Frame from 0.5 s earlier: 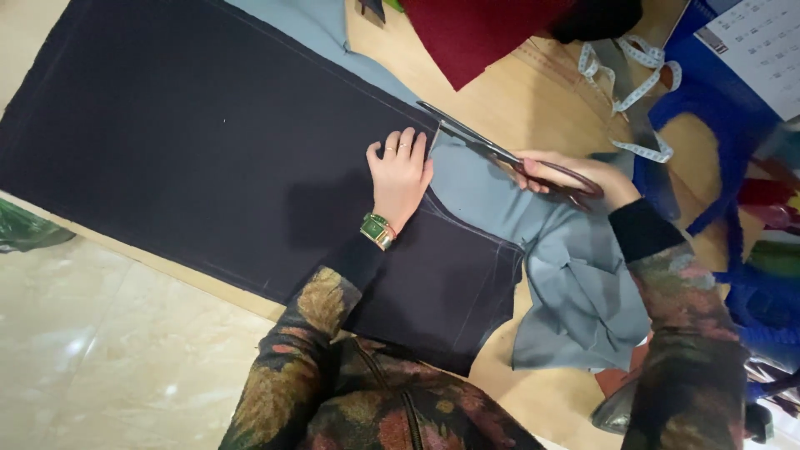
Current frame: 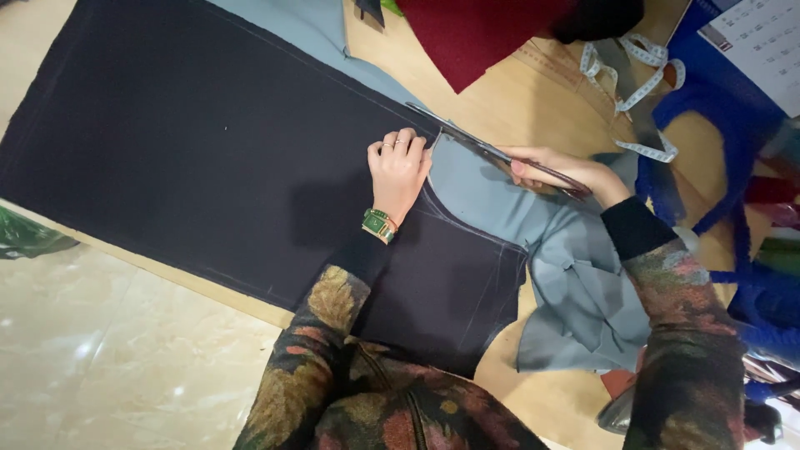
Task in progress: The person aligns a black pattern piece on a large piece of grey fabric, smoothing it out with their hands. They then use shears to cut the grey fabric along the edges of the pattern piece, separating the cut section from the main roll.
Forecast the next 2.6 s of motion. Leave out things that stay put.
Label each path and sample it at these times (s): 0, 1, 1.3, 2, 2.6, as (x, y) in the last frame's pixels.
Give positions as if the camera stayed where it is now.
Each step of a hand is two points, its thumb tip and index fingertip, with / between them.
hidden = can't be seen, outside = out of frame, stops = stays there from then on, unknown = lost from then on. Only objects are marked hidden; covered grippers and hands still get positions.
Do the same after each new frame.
tailor's shears with dark red handles: (506, 157) (497, 154) (490, 151) (460, 134) (439, 121)
right hand: (509, 167)/(488, 160) (491, 162)/(475, 154) (487, 155)/(477, 164) (452, 139)/(451, 140) (435, 126)/(454, 143)

